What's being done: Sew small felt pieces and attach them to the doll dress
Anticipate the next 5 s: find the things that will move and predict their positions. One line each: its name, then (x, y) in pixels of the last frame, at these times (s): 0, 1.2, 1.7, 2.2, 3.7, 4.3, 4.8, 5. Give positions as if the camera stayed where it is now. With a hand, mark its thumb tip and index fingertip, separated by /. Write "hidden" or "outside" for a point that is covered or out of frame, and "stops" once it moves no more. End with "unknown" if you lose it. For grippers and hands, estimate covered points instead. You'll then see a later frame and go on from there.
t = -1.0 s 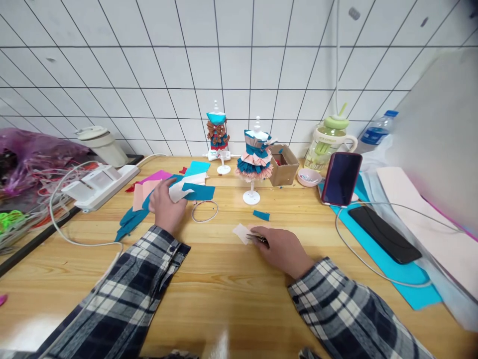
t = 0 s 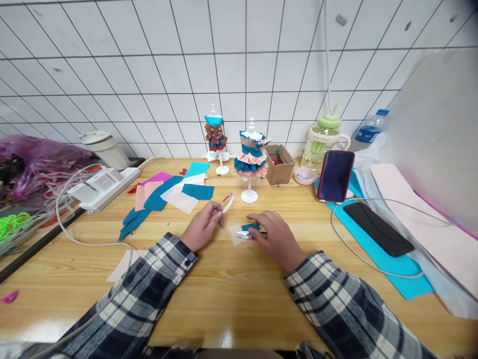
thin white tape roll: (224, 206) (239, 222) (279, 320) hidden (240, 219) (242, 217) (235, 221) (234, 222)
white fabric square: (125, 264) (125, 264) (125, 264) (168, 222) (199, 209) stops
left hand: (222, 213)/(223, 215) (244, 241)/(253, 239) outside unknown
right hand: (250, 232)/(247, 219) (250, 232)/(251, 218) (232, 242)/(222, 240) (178, 253)/(180, 239) (249, 234)/(249, 208) (250, 231)/(251, 216) (249, 229)/(254, 219) (253, 225)/(250, 217)

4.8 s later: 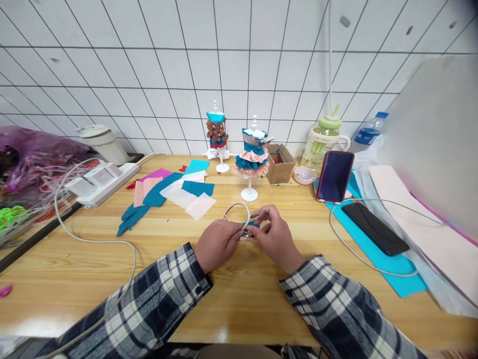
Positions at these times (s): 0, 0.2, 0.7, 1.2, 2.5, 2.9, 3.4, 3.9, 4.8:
thin white tape roll: (237, 217) (236, 219) (218, 209) (203, 205) (197, 202) stops
short white tape strip: hidden hidden hidden (248, 218) (247, 216) (250, 221) (247, 219) (243, 231) (240, 228)
left hand: (243, 232)/(246, 235) (243, 231)/(246, 235) (211, 206)/(216, 218) (216, 206)/(217, 203) (239, 232)/(249, 221) (245, 243)/(252, 228) (240, 230)/(249, 226) (242, 232)/(243, 234) (237, 228)/(238, 233)
right hand: (250, 226)/(255, 217) (253, 223)/(250, 215) (267, 217)/(262, 218) (253, 223)/(257, 225) (251, 225)/(246, 222) (251, 227)/(249, 226) (249, 228)/(245, 226) (245, 232)/(244, 234) (246, 230)/(242, 227)

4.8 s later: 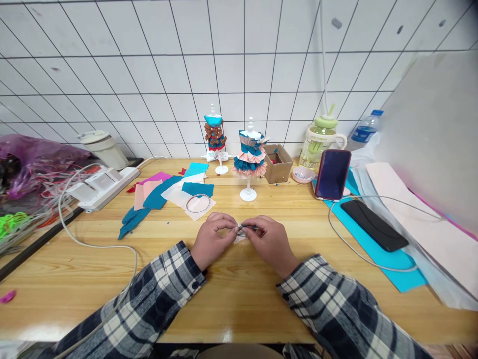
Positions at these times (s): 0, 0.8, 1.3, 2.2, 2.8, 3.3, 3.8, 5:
left hand: (237, 228)/(237, 233) (236, 231)/(239, 232) (238, 234)/(241, 237) (226, 218)/(225, 221) (224, 216)/(223, 220) (225, 217)/(224, 221) (232, 225)/(232, 228) (233, 223)/(243, 221)
right hand: (245, 230)/(241, 228) (243, 234)/(240, 231) (246, 232)/(246, 234) (284, 181)/(284, 184) (283, 156)/(280, 155) (262, 199)/(259, 190) (242, 226)/(236, 222) (257, 223)/(256, 226)

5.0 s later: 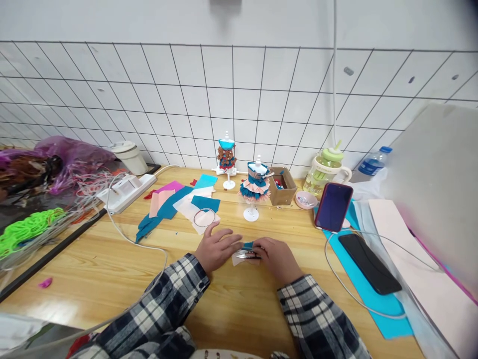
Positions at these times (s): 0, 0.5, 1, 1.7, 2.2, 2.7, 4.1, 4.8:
black thread snips: (249, 255) (249, 255) (249, 255) (249, 255) (259, 241) (253, 233) (255, 237) (255, 237)
small white fabric piece: (238, 258) (238, 258) (238, 258) (238, 258) (238, 257) (240, 252) (244, 243) (244, 244)
small pink fabric piece: (253, 262) (253, 262) (253, 262) (253, 262) (253, 262) (253, 262) (245, 260) (246, 255)
left hand: (235, 245)/(244, 244) (265, 254)/(263, 246) (269, 251)/(267, 245) (258, 237)/(261, 235) (236, 262)/(236, 249) (236, 261)/(242, 258) (237, 251)/(242, 247) (240, 257)/(244, 255)
right hand: (256, 247)/(255, 250) (279, 235)/(279, 237) (278, 235)/(279, 237) (270, 246)/(268, 242) (269, 245)/(268, 246) (264, 236)/(265, 233) (257, 267)/(252, 266) (253, 247)/(252, 244)

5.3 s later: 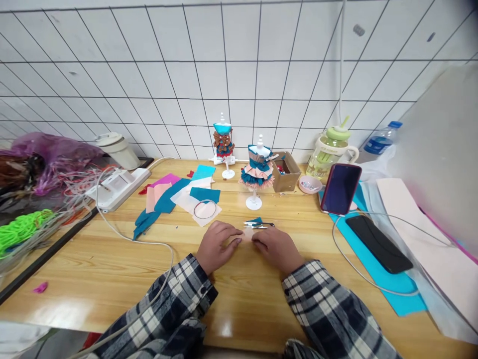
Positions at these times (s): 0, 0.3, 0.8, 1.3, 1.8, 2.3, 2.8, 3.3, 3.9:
small white fabric piece: (249, 232) (251, 235) (252, 235) (252, 235) (252, 235) (252, 235) (252, 235) (252, 235) (251, 243)
small pink fabric piece: (247, 240) (252, 241) (252, 248) stops
left hand: (241, 240)/(244, 233) (250, 250)/(251, 236) (244, 253)/(248, 248) (244, 250)/(246, 251) stops
right hand: (256, 239)/(255, 240) (257, 242)/(250, 235) (266, 236)/(256, 232) (251, 252)/(250, 250) (252, 250)/(251, 252) (253, 249)/(253, 253) (253, 248)/(252, 252) (253, 248)/(253, 251) (252, 249)/(250, 248)

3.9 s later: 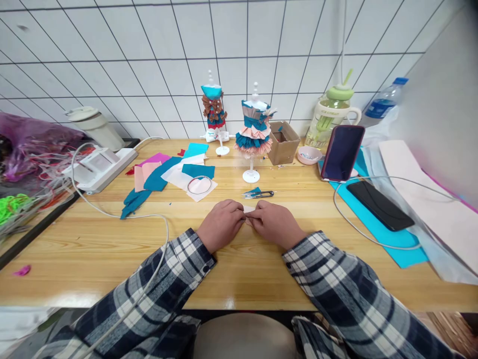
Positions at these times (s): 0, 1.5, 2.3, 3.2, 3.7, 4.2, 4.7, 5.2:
black thread snips: (260, 194) (260, 194) (260, 194) (260, 194) (256, 195) (272, 191) stops
small teal fabric piece: (255, 190) (255, 190) (255, 190) (255, 190) (255, 190) (255, 190) (248, 214) (247, 215)
small white fabric piece: (249, 209) (247, 217) (248, 217) (245, 218) (253, 219) (252, 219) hidden hidden
right hand: (250, 218)/(248, 219) (251, 217)/(251, 221) (252, 216)/(251, 220) (251, 216)/(252, 219) (262, 201)/(260, 193) (276, 193)/(276, 193) (249, 219)/(251, 221) (250, 220)/(249, 219)

